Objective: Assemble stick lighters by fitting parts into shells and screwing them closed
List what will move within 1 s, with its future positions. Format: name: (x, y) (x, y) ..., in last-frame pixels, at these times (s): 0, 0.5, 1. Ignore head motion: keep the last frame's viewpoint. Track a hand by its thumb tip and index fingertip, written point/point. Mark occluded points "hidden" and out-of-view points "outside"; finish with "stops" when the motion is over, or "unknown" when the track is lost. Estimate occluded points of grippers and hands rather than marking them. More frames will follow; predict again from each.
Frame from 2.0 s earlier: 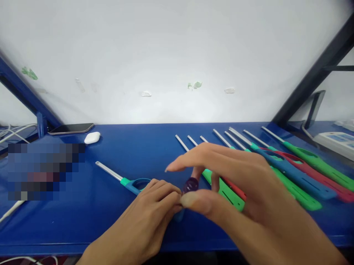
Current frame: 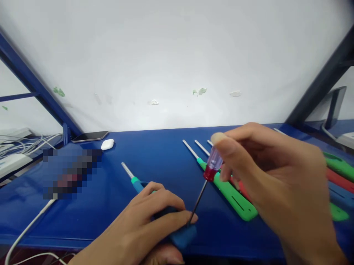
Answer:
screwdriver with purple and red handle: (208, 177) (214, 175) (218, 174)
blue stick lighter with teal collar: (150, 199) (137, 199) (126, 198)
left hand: (181, 255)/(200, 219) (147, 238)/(174, 215) (143, 229)/(170, 205)

